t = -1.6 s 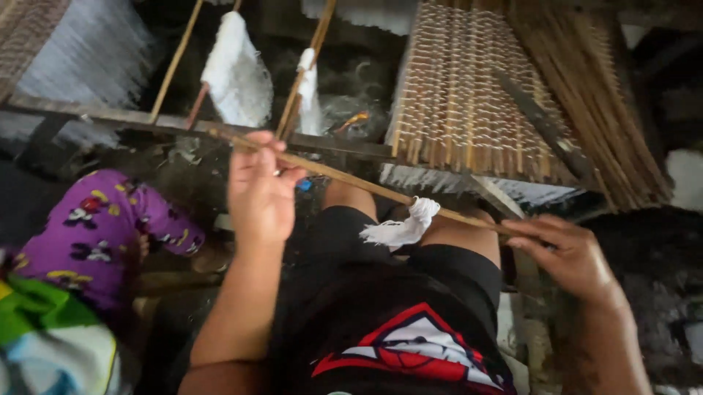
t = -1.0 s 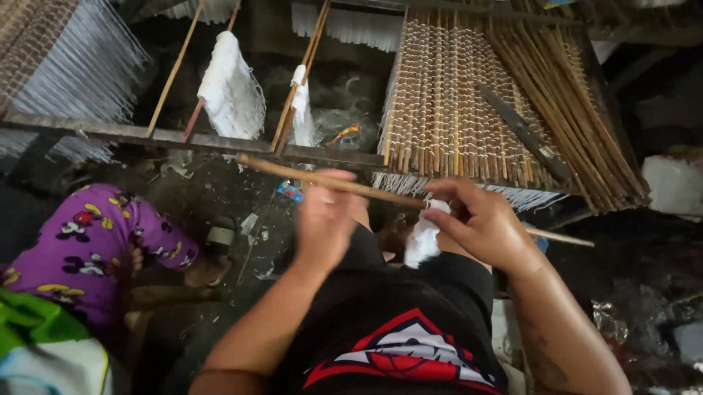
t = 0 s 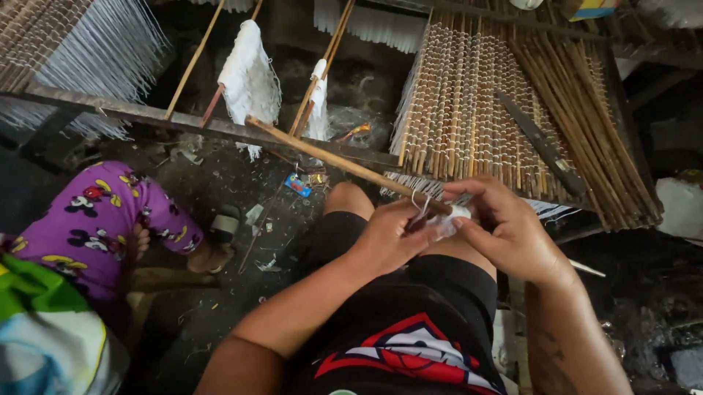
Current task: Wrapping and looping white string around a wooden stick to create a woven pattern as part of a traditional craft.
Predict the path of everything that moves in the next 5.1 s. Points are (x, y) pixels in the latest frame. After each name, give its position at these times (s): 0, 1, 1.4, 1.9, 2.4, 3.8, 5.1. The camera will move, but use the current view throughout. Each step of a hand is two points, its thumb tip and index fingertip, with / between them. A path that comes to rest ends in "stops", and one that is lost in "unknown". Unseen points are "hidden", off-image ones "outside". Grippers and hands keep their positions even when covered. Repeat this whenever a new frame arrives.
long wooden stick: (425, 200) (432, 197) (440, 201) (448, 205) (421, 206) (390, 186) (453, 229)
bundle of white strings: (443, 224) (437, 236) (438, 233) (445, 241) (441, 235) (418, 218) (445, 254)
left hand: (449, 225)/(428, 228) (432, 217)/(434, 220) (414, 210)/(426, 215) (428, 217)/(439, 223) (378, 186)/(388, 191) (332, 166)/(348, 173) (406, 209)/(415, 206)
right hand: (460, 219)/(449, 191) (446, 219)/(444, 200) (455, 218)/(456, 210) (459, 223)/(456, 203) (461, 273)/(447, 239) outside/(448, 394) (471, 242)/(461, 228)

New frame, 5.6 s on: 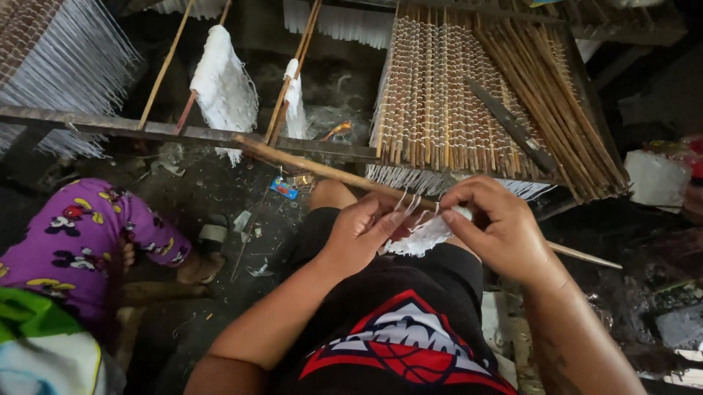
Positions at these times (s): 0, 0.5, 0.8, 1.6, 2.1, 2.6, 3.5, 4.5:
long wooden stick: (426, 203) (419, 207) (424, 209) (430, 198) (433, 195) (457, 150) (437, 189) (426, 191)
bundle of white strings: (426, 234) (427, 239) (425, 239) (421, 235) (426, 232) (435, 213) (431, 225) (419, 231)
left hand: (401, 214)/(406, 209) (429, 223)/(423, 223) (422, 218)/(417, 209) (400, 208)/(406, 208) (381, 202)/(388, 201) (351, 211)/(348, 223) (395, 185)/(405, 183) (303, 155)/(302, 163)
right hand: (449, 212)/(442, 204) (435, 224)/(428, 205) (440, 223)/(441, 216) (450, 215)/(424, 193) (444, 210)/(435, 180) (477, 175)/(469, 152) (458, 205)/(448, 189) (435, 206)/(432, 187)

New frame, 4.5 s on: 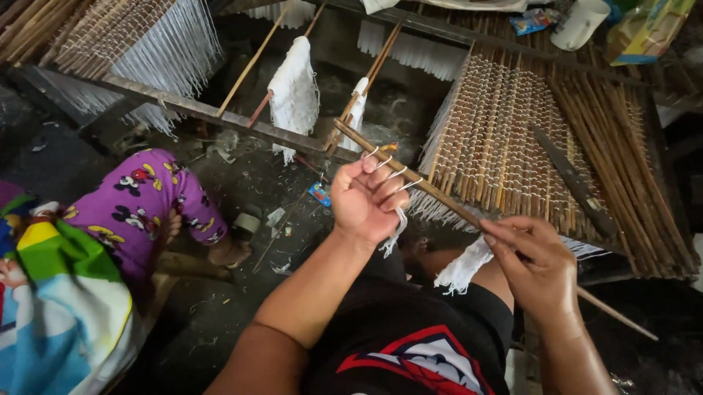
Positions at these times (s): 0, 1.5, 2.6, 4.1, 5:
long wooden stick: (483, 226) (503, 183) (457, 197) (449, 190) (451, 194)
bundle of white strings: (467, 264) (479, 224) (460, 230) stops
left hand: (367, 167)/(365, 175) (436, 210)/(437, 199) (451, 214)/(463, 211) (450, 211)/(460, 213) (433, 205)/(440, 204)
right hand: (487, 243)/(489, 224) (507, 194)/(501, 171) (494, 218)/(478, 197) (503, 220)/(478, 194) (500, 221)/(486, 196)

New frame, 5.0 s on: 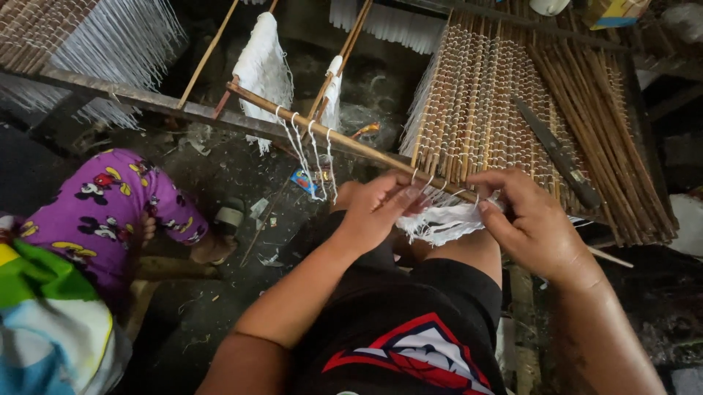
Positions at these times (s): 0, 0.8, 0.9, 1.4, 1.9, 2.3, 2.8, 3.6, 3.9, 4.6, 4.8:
long wooden stick: (433, 181) (408, 181) (409, 180) (427, 182) (462, 178) (500, 132) (450, 176) (414, 177) (411, 176) (401, 178) (400, 172)
bundle of white strings: (446, 221) (424, 233) (421, 233) (430, 223) (449, 222) (492, 193) (449, 213) (439, 222) stops
left hand: (415, 194)/(422, 191) (378, 169)/(377, 182) (365, 157)/(365, 174) (344, 150)/(344, 156) (359, 162)/(357, 171) (355, 196)/(354, 204) (428, 166)/(452, 165) (431, 195)/(442, 193) (438, 205)/(452, 203) (418, 186)/(427, 187) (430, 199)/(439, 203)
right hand: (484, 206)/(469, 181) (463, 211)/(442, 190) (460, 213)/(445, 192) (468, 211)/(461, 192) (486, 200)/(483, 179) (525, 157)/(518, 130) (478, 187)/(461, 168) (485, 203)/(467, 178) (485, 204)/(464, 180) (477, 202)/(449, 189) (482, 202)/(453, 187)

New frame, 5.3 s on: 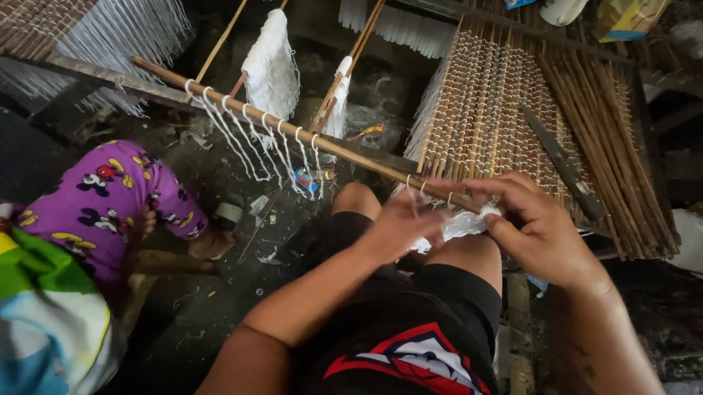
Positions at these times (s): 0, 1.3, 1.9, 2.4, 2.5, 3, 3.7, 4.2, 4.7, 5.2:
long wooden stick: (398, 177) (389, 173) (409, 177) (395, 167) (393, 167) (420, 179) (443, 181) (488, 151) (446, 182) (412, 173)
bundle of white strings: (456, 225) (470, 229) (459, 239) (448, 233) (444, 233) (443, 226) (451, 225) (504, 214) (463, 232) (471, 233)
left hand: (449, 215)/(454, 204) (466, 232)/(461, 229) (440, 224)/(445, 182) (409, 184)/(405, 204) (403, 179)/(395, 194) (351, 155)/(347, 165) (354, 160)/(348, 168) (347, 202)/(348, 212) (452, 187)/(467, 178) (472, 217)/(463, 220)
right hand: (490, 218)/(466, 183) (483, 226)/(476, 172) (487, 221)/(475, 191) (477, 213)/(466, 197) (472, 212)/(457, 191) (476, 218)/(471, 193) (489, 212)/(484, 190) (537, 185)/(533, 157) (503, 210)/(485, 188) (504, 216)/(486, 195)

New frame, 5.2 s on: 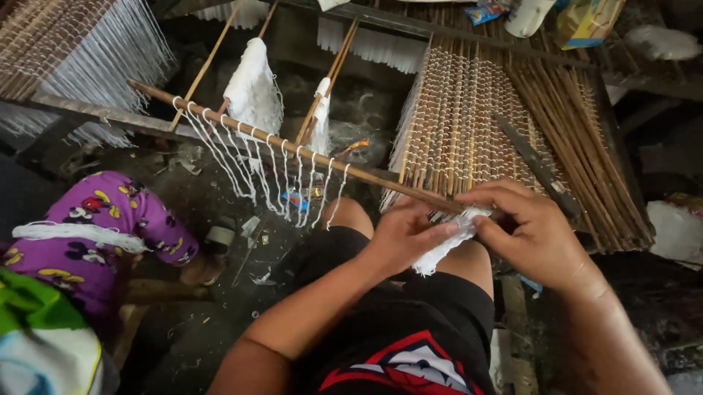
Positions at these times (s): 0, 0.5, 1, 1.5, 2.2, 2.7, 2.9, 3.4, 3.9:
long wooden stick: (390, 184) (373, 176) (375, 170) (363, 173) (361, 176) (368, 170) (356, 168) (348, 156) (349, 162)
bundle of white strings: (450, 238) (445, 236) (452, 238) (449, 239) (441, 237) (440, 242) (435, 240) (429, 244) (430, 232)
left hand: (450, 223)/(443, 226) (435, 212)/(440, 200) (450, 224)/(457, 222) (433, 216)/(421, 205) (430, 209)/(442, 210) (412, 205)/(419, 201) (402, 197)/(406, 214) (396, 189)/(389, 203) (354, 178)/(352, 187)
right hand: (478, 220)/(460, 201) (480, 220)/(463, 194) (478, 221)/(458, 194) (478, 225)/(458, 201) (470, 219)/(457, 190) (479, 220)/(471, 185) (473, 220)/(475, 215) (464, 218)/(446, 194) (463, 218)/(455, 196)

